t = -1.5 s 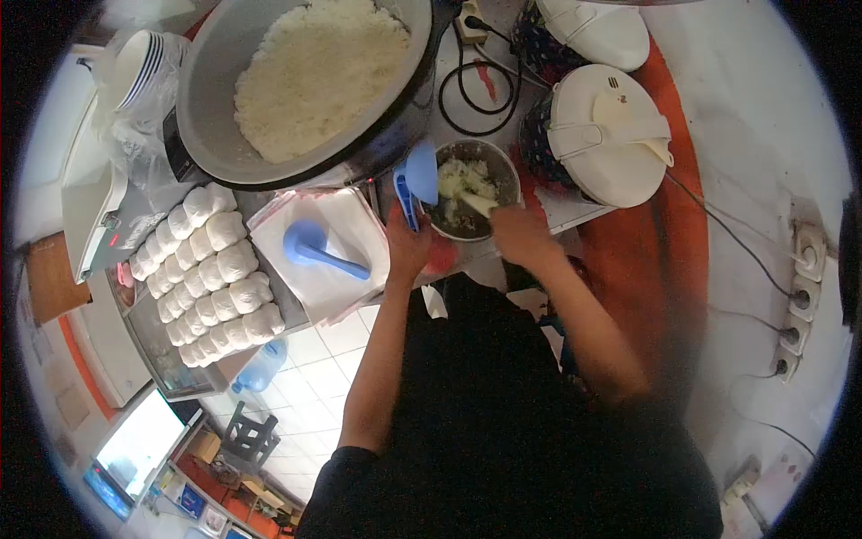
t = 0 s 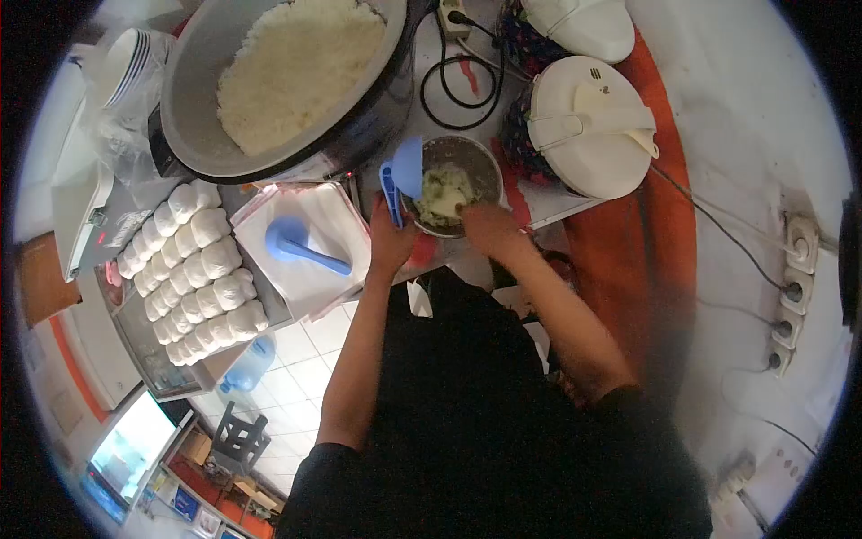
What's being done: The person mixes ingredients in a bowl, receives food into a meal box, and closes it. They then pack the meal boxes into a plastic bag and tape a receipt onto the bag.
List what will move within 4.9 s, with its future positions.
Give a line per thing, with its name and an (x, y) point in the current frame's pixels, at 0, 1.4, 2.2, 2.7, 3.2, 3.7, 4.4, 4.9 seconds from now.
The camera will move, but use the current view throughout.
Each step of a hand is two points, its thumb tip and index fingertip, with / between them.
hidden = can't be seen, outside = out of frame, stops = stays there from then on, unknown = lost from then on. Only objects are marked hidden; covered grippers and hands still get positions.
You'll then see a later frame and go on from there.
cream rice paddle: (454, 206) (466, 218) (471, 169) (459, 221) (493, 178) (480, 170) (465, 188) (455, 166)
blue rice mold scoop: (401, 177) (412, 178) (424, 170) (425, 168) (421, 166) stops
left hand: (406, 213)/(401, 204) (408, 208)/(403, 195) (408, 203)/(405, 189) (405, 200)/(401, 187) (403, 203)/(398, 191) (401, 201)/(397, 185) (399, 193)/(395, 179) (404, 205)/(397, 187)
right hand: (476, 226)/(472, 220) (484, 227)/(485, 223) (487, 179)/(483, 178) (477, 230)/(476, 225) (493, 194)/(495, 193) (485, 189)/(488, 184) (480, 202)/(484, 204) (467, 174)/(468, 171)

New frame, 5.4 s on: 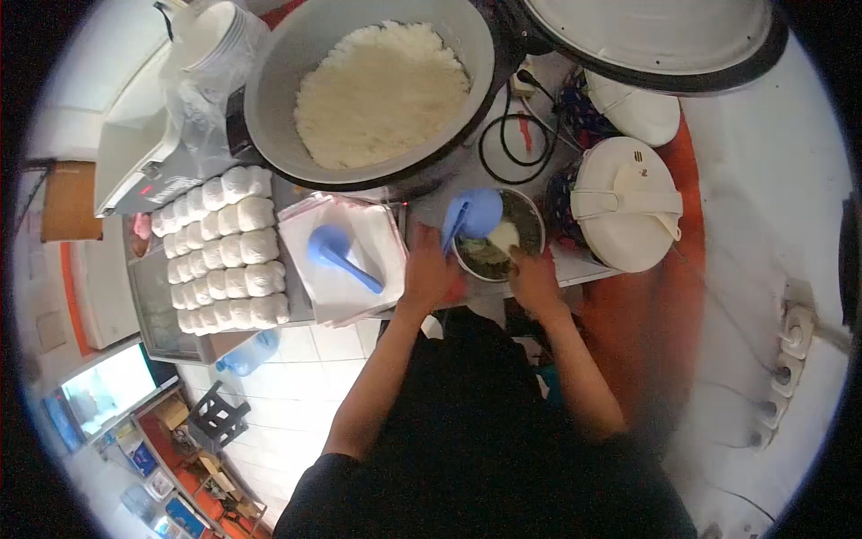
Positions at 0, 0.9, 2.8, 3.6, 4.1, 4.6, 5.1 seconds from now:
small white meal box with yellow lettering: hidden hidden (284, 535) outside outside outside (452, 529)
right hand: (514, 267)/(512, 249) (401, 281)/(403, 245) (304, 510)/(316, 506) outside outside outside/(399, 538) (378, 533)/(378, 523)

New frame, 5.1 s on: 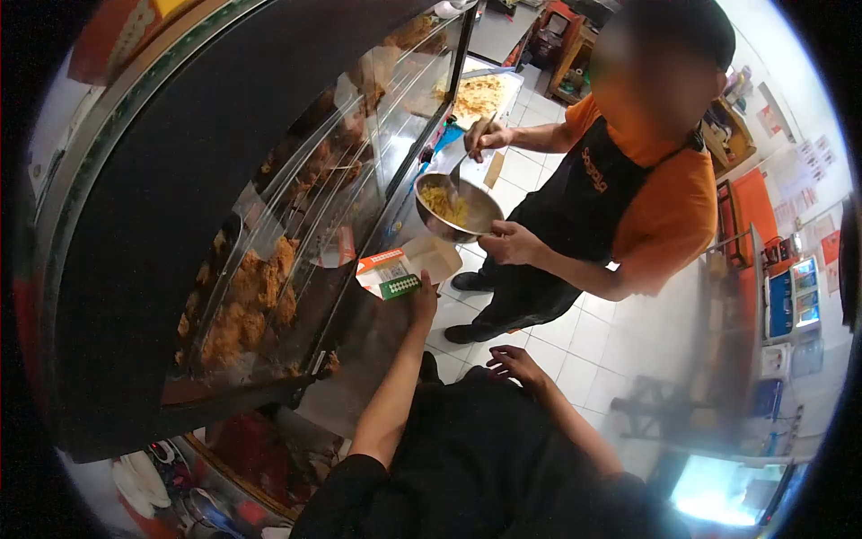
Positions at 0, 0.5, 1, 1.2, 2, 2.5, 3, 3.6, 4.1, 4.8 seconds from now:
small white meal box with yellow lettering: (408, 267) (387, 279) (374, 282) (375, 279) (383, 280) (388, 279) (390, 276) (402, 265) (494, 235) (548, 57)
left hand: (422, 265)/(430, 270) (430, 287)/(429, 289) (421, 289)/(421, 279) (419, 288)/(415, 277) (414, 298)/(415, 276) (406, 286)/(409, 274) (402, 278)/(409, 270) (401, 282)/(408, 273) (467, 238)/(482, 246) (537, 52)/(528, 55)
right hand: (494, 349)/(490, 348) (498, 351)/(493, 350) (502, 355)/(496, 351) (503, 356)/(497, 350) (503, 354)/(498, 351) (502, 356)/(496, 351) (501, 361)/(496, 357) (489, 353)/(484, 349) (562, 245)/(540, 237) (577, 73)/(568, 70)

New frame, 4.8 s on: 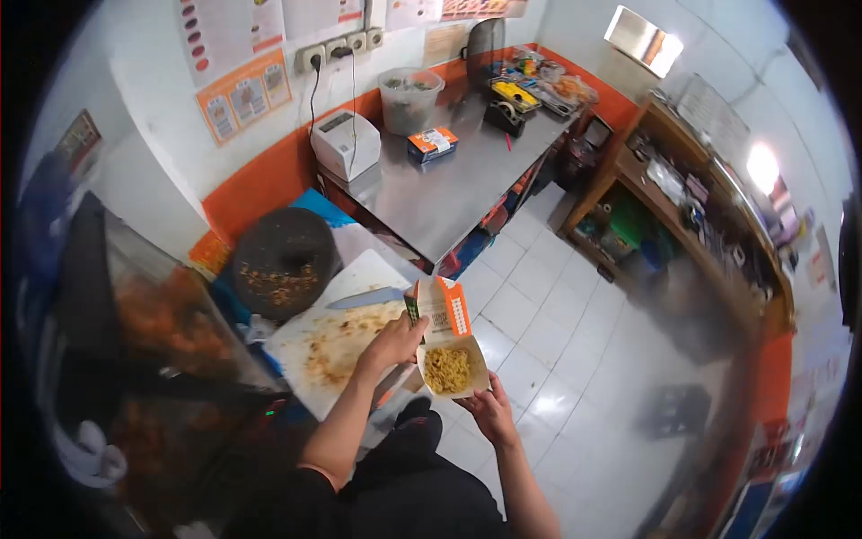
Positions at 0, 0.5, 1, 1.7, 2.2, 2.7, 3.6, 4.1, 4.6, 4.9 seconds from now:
small white meal box with yellow lettering: (446, 338) (483, 183) (478, 155) (470, 158) (475, 167) (465, 160) (481, 151) (478, 127) (444, 130) (442, 138)
orange meal box with receipt: (432, 143) (432, 143) (432, 143) (432, 143) (432, 143) (432, 143) (432, 143) (432, 143) (460, 142) (476, 142)
left hand: (428, 328)/(419, 323) (468, 174)/(456, 172) (467, 162)/(459, 158) (476, 166)/(470, 172) (473, 171)/(472, 181) (468, 162)/(459, 163) (489, 150)/(471, 152) (483, 134)/(467, 137) (443, 136)/(431, 124) (430, 128)/(418, 135)
right hand: (477, 386)/(477, 363) (499, 198)/(494, 192) (486, 149)/(474, 144) (485, 149)/(483, 156) (489, 160)/(485, 166) (480, 159)/(476, 160) (528, 128)/(531, 131) (484, 119)/(490, 120) (450, 120)/(445, 127) (445, 130)/(441, 139)

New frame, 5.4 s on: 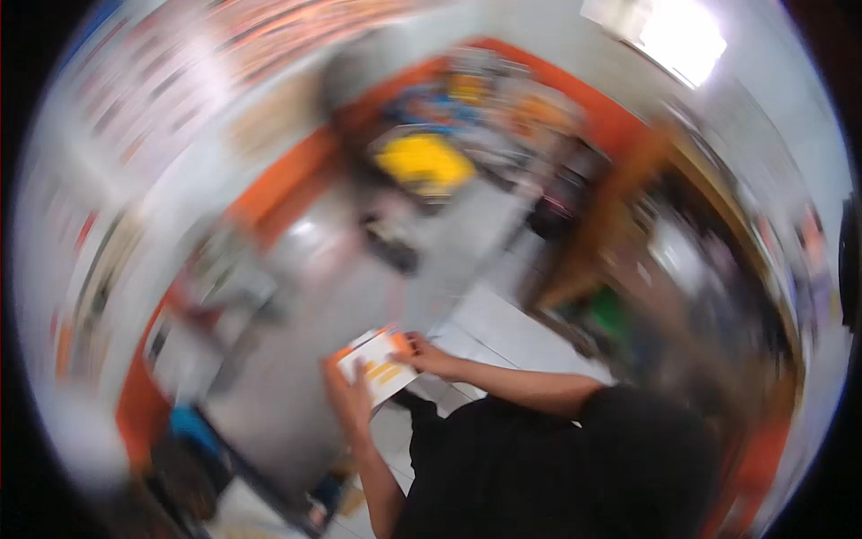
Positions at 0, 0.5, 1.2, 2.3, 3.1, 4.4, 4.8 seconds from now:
small white meal box with yellow lettering: (379, 369) (661, 324) (685, 300) stops
orange meal box with receipt: (366, 350) (640, 318) (665, 307) stops
clear plastic bag: hidden (714, 257) (720, 246) (724, 258) (755, 330) (734, 259) (726, 257)
left hand: (361, 360)/(346, 353) (660, 308)/(656, 289) (689, 255)/(691, 255) (747, 257)/(740, 244) (729, 319)/(725, 303) (697, 271)/(694, 259) (689, 268)/(686, 265)
right hand: (392, 353)/(400, 339) (675, 322)/(669, 326) (706, 274)/(707, 272) (689, 262)/(681, 258) (746, 344)/(742, 339) (708, 266)/(706, 266) (702, 265)/(701, 267)

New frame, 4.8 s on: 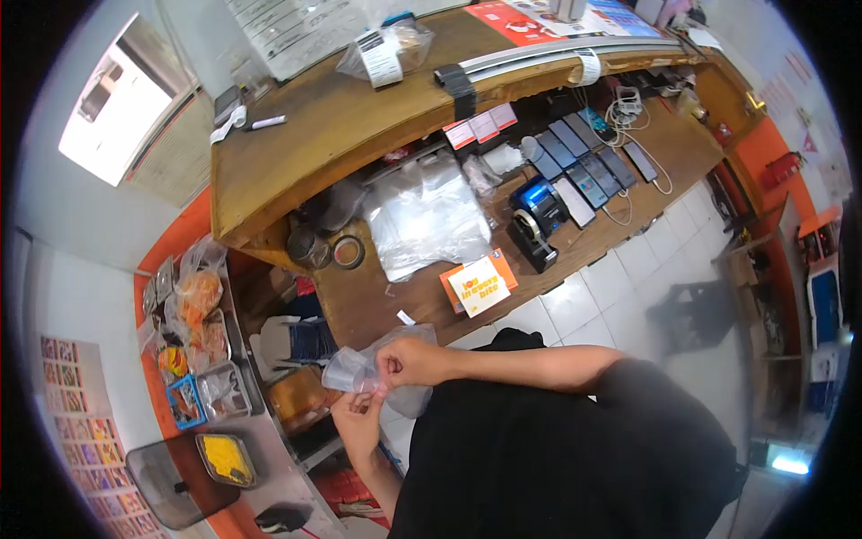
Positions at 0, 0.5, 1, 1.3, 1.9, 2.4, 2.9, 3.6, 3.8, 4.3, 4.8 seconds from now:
small white meal box with yellow lettering: (478, 286) (478, 286) (478, 286) (478, 286) (478, 286) (478, 286) (474, 288) (435, 224) stops
orange meal box with receipt: (478, 279) (478, 279) (478, 279) (478, 279) (478, 279) (478, 279) (478, 279) (475, 284) (485, 270) (456, 303) (413, 296)
clear plastic bag: (382, 371) (391, 349) (403, 351) (408, 381) (372, 362) (390, 394) (401, 402) (385, 348) (408, 312) (431, 305) (400, 315)
left hand: (383, 389)/(374, 395) (384, 368)/(380, 361) (399, 375)/(390, 368) (405, 381)/(395, 372) (344, 382)/(303, 359) (374, 482)/(374, 466) (372, 445)/(357, 414) (367, 380)/(346, 350) (403, 329)/(380, 301) (406, 346)/(385, 298) (383, 351)/(359, 317)
right hand: (385, 383)/(391, 376) (384, 356)/(391, 347) (391, 356)/(399, 345) (393, 387)/(410, 375) (389, 306)/(398, 298) (395, 352)/(384, 344) (486, 310)/(451, 275) (477, 297)/(443, 258) (489, 280)/(477, 219) (451, 322)/(426, 278) (408, 283)/(397, 283)

